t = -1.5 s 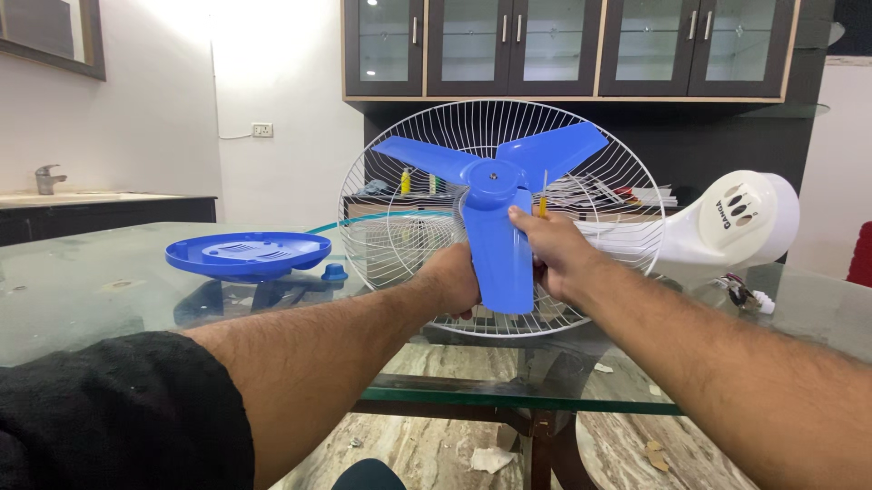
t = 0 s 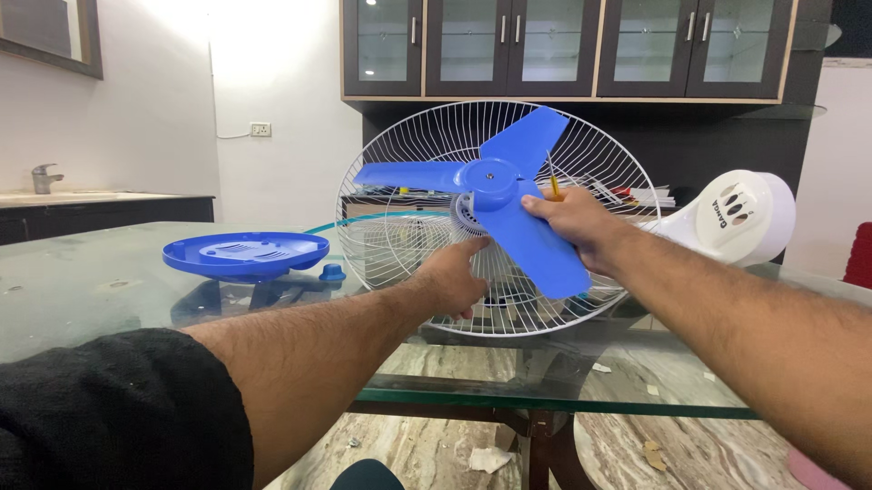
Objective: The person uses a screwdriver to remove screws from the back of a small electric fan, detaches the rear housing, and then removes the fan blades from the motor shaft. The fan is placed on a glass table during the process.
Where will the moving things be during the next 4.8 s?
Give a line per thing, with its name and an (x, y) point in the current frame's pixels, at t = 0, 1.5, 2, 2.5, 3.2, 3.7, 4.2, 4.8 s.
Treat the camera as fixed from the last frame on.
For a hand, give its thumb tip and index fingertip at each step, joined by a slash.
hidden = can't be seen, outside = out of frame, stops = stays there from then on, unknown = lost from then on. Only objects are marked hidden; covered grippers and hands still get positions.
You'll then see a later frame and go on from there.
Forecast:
blue three-blade fan propeller: (492, 180) (494, 183) (495, 175) (496, 174) (498, 173) (492, 173) (410, 81) (177, 169)
yellow-handled screwdriver: (555, 186) (565, 210) (565, 202) (566, 202) (566, 199) (559, 213) (565, 218) (561, 222)
left hand: (487, 285)/(485, 239) (454, 172)/(465, 182) (460, 167)/(468, 176) (461, 166)/(465, 175) (464, 162)/(470, 173) (446, 164)/(462, 171) (376, 92)/(386, 82) (161, 170)/(178, 177)
right hand: (527, 202)/(525, 214) (533, 215)/(526, 232) (537, 209)/(526, 223) (536, 208)/(530, 224) (537, 206)/(527, 221) (532, 202)/(526, 237) (541, 218)/(526, 242) (538, 225)/(525, 246)

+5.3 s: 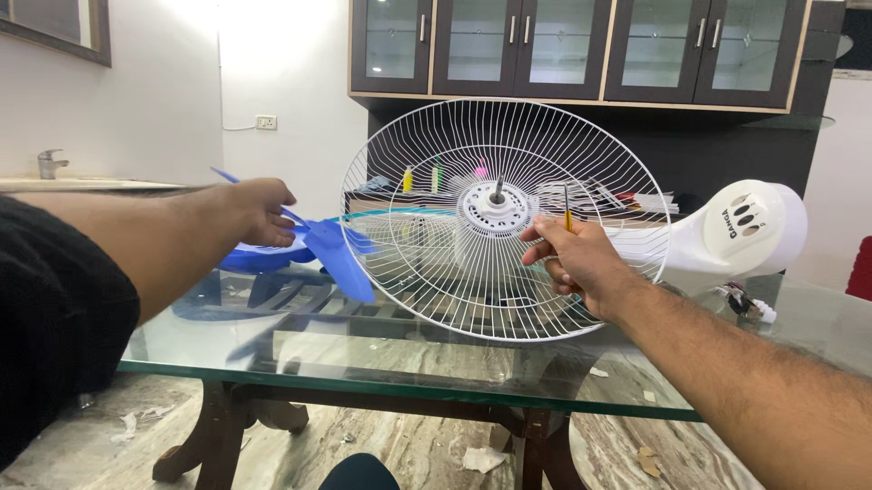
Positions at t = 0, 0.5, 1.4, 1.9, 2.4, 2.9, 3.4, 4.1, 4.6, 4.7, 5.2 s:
yellow-handled screwdriver: (568, 220) (563, 225) (512, 272) (507, 284) (503, 286) (505, 284) (500, 289) (510, 276) (516, 262) (513, 256) (522, 248)
left hand: (293, 199)/(288, 209) (335, 137)/(333, 122) (491, 231)/(494, 188) (480, 223)/(496, 191) (502, 227)/(489, 195) (508, 215)/(489, 190) (510, 210)/(485, 197) (499, 226)/(482, 193) (489, 227)/(484, 193) stops
right hand: (542, 224)/(529, 243) (542, 233)/(532, 251) (504, 282)/(505, 302) (498, 296)/(503, 315) (493, 299)/(499, 320) (496, 298)/(498, 315) (492, 301)/(493, 309) (504, 288)/(499, 309) (507, 273)/(504, 296) (507, 266)/(502, 288) (511, 257)/(505, 276)

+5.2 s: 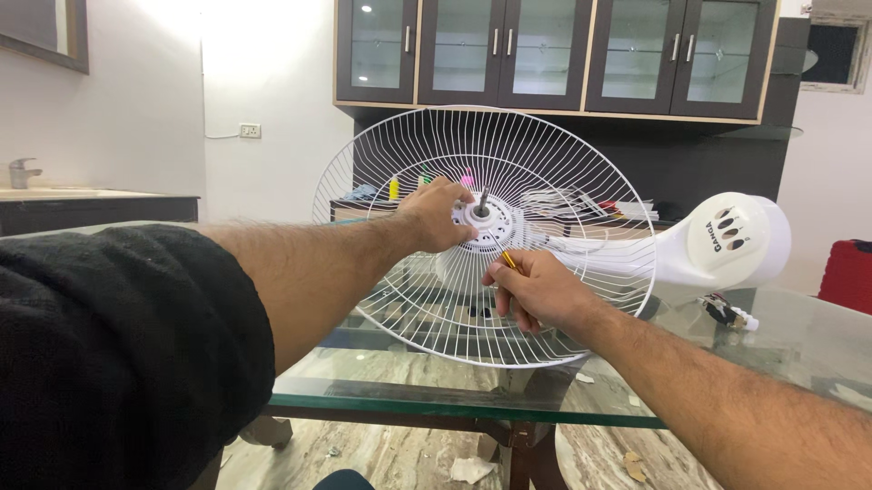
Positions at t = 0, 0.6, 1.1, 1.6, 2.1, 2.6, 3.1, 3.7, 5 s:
left hand: (475, 239)/(466, 206) (490, 241)/(456, 215) (492, 237)/(467, 205) (472, 235)/(460, 215) (470, 236)/(462, 214) (465, 238)/(484, 198) (489, 225)/(479, 200) (494, 231)/(484, 194) (484, 236)/(471, 210)

